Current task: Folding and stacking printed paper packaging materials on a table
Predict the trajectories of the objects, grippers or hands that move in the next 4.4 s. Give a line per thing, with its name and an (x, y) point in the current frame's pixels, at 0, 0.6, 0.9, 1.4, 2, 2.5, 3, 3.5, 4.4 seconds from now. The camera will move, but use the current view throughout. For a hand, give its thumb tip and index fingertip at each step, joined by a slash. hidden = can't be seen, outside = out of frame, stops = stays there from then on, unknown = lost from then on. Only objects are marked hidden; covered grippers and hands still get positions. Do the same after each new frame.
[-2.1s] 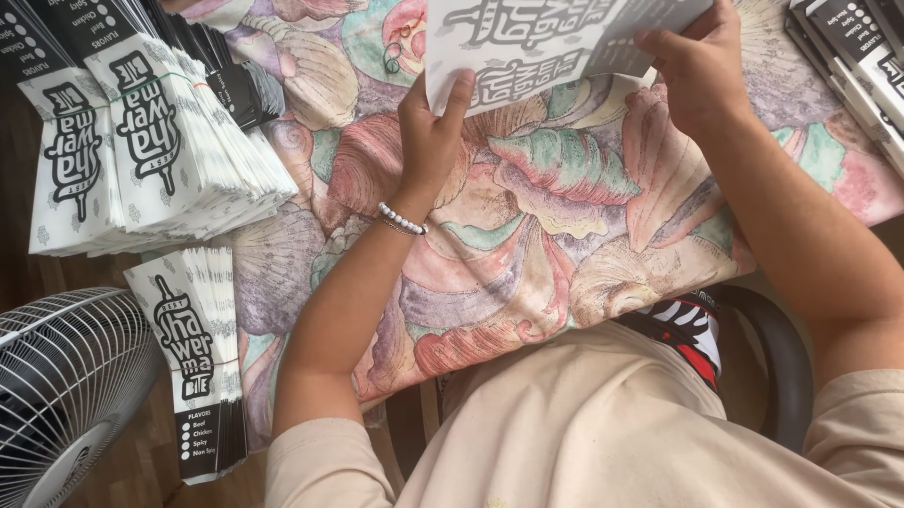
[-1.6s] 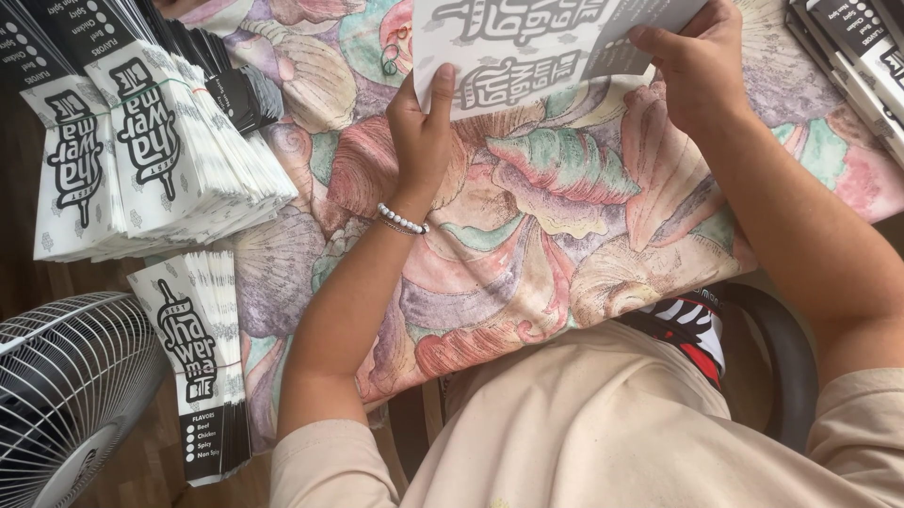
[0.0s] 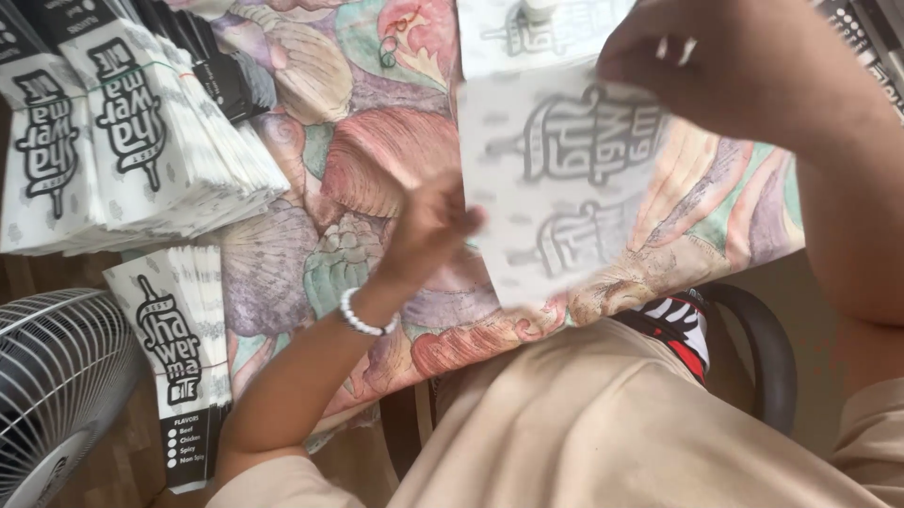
printed shawarma wrapper sheet: (572, 176) (561, 200) (560, 202) (555, 202) (555, 206) (555, 203) (560, 196) (568, 195) (577, 203)
left hand: (480, 216)/(499, 179) (470, 134)/(473, 130) (469, 137)/(468, 136) (460, 137)/(465, 142) (466, 142)/(460, 149) (433, 136)/(418, 147) (462, 158)/(479, 135) (456, 156)/(475, 155) (482, 161)/(510, 133)
right hand: (618, 64)/(617, 73) (537, 117)/(530, 127) (545, 125)/(533, 130) (553, 130)/(503, 133) (551, 125)/(486, 134) (547, 117)/(486, 134) (560, 127)/(509, 137) (613, 105)/(579, 114) (648, 118)/(583, 128)

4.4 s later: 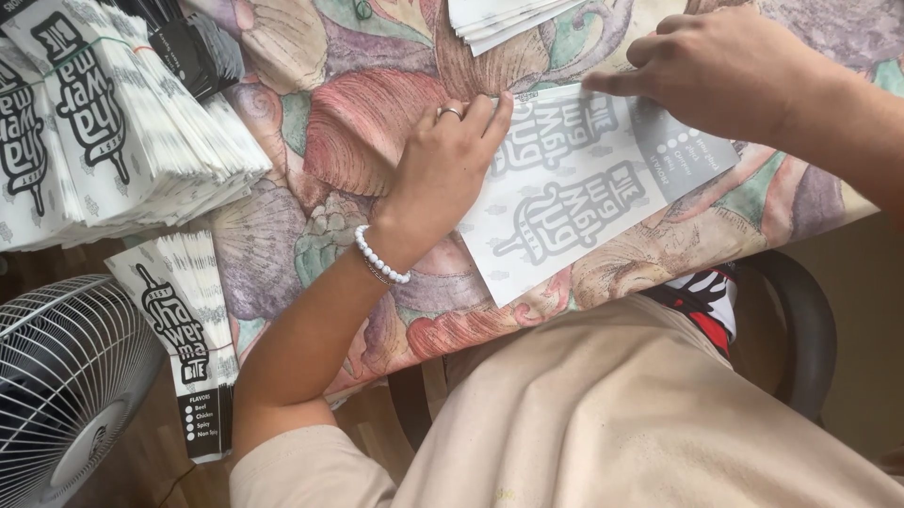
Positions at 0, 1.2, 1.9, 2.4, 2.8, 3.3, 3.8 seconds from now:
printed shawarma wrapper sheet: (582, 176) (574, 175) (578, 176) (575, 180) (566, 174) (562, 178) (565, 184)
left hand: (472, 132)/(503, 97) (490, 139)/(525, 98) (483, 134)/(508, 99) (499, 121)/(516, 98) (490, 123)/(512, 96) (501, 130)/(504, 113) (569, 142)/(560, 127)
right hand: (672, 69)/(592, 84) (724, 65)/(752, 86) (675, 104)/(659, 81) (558, 125)/(551, 120) (667, 93)/(659, 128) (661, 85)/(660, 91) (702, 64)/(663, 76)

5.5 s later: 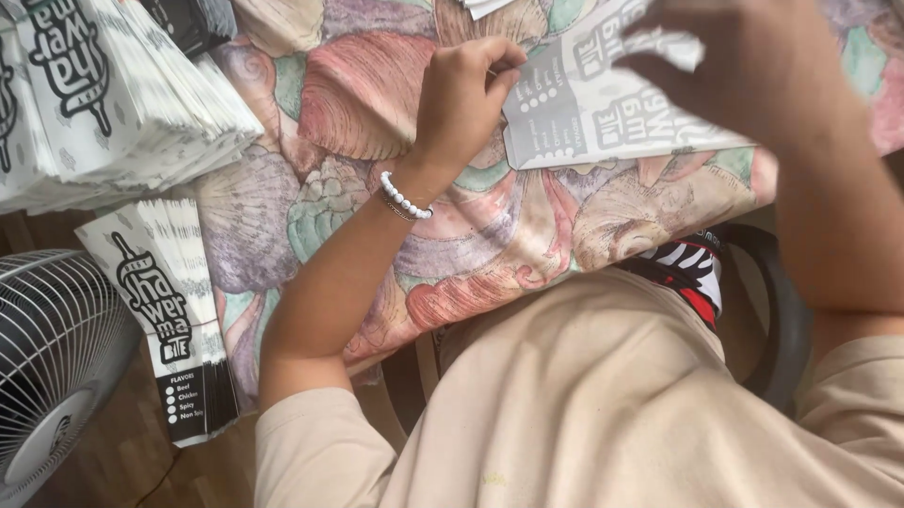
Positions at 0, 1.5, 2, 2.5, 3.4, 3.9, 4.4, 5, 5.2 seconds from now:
printed shawarma wrapper sheet: (621, 99) (646, 103) (643, 108) (647, 106) (644, 108) (664, 101) (646, 101) stops
left hand: (519, 73)/(528, 65) (521, 150)/(531, 155) (516, 153)/(531, 157) (509, 157)/(531, 160) (514, 164)/(545, 154) (520, 174)/(561, 147) (519, 179)/(578, 149) (513, 162)/(561, 159) (520, 151)/(553, 150)
right hand: (610, 89)/(618, 78) (588, 155)/(581, 149) (656, 153)/(640, 144) (690, 144)/(677, 138) (680, 136)/(667, 118) (604, 96)/(587, 93) unknown

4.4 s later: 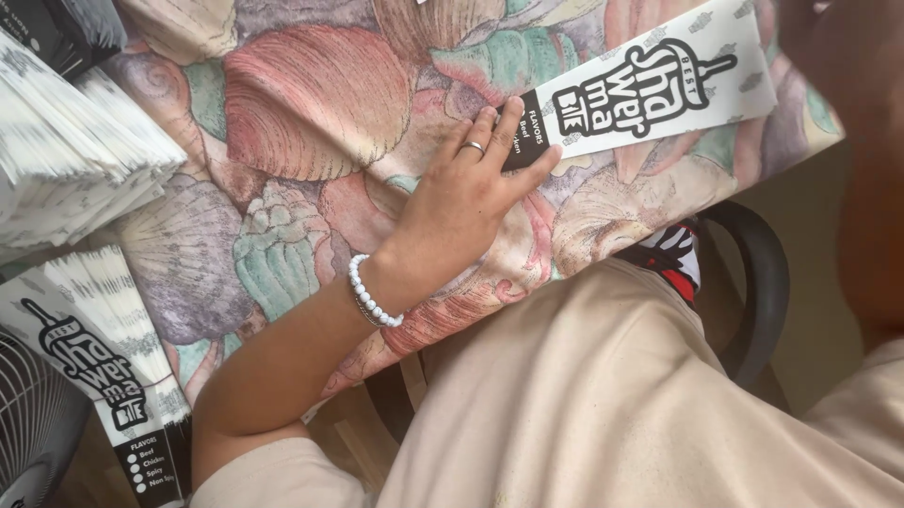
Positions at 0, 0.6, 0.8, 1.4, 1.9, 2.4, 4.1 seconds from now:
printed shawarma wrapper sheet: (629, 92) (625, 93) (627, 88) (636, 80) (625, 87) (643, 81) hidden
left hand: (493, 186)/(556, 149) (485, 169)/(537, 161) (491, 157)/(528, 153) (491, 167)/(532, 151) (498, 174)/(565, 142) (555, 77)/(538, 47) outside

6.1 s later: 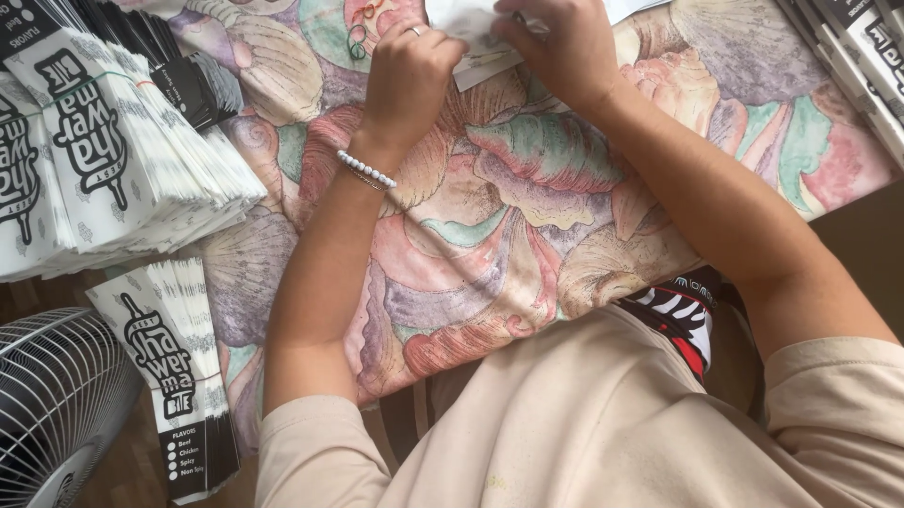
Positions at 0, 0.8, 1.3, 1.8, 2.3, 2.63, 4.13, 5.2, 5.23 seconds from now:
printed shawarma wrapper sheet: (508, 14) outside outside (523, 45) (499, 49) (499, 48) (496, 37) (515, 25) (518, 27)
left hand: (465, 45)/(473, 44) (470, 39)/(440, 47) unknown
right hand: (498, 21)/(500, 11) (513, 14)/(533, 18) outside outside outside unknown

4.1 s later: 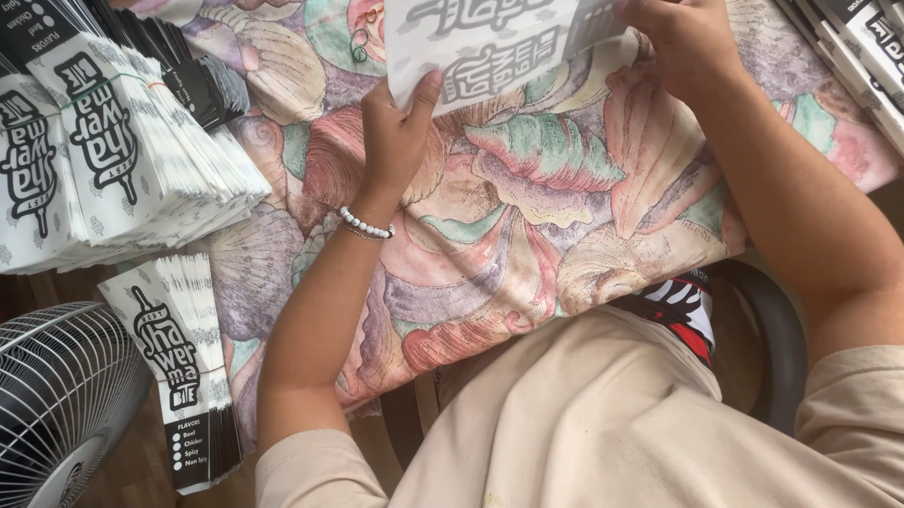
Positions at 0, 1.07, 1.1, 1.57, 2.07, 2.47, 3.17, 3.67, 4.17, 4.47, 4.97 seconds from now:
printed shawarma wrapper sheet: (501, 35) (520, 22) (523, 25) (530, 47) (588, 148) (570, 192) (578, 192) (575, 198) (576, 195) (578, 194) (579, 181)
left hand: (439, 79)/(443, 73) (432, 82)/(436, 68) (436, 85)/(441, 72) (452, 96)/(461, 82) (498, 207)/(491, 161) (477, 124)/(478, 100) (457, 118)/(474, 123) (456, 126)/(468, 138) (475, 126)/(479, 133) (481, 124)/(475, 137) (455, 127)/(464, 124)

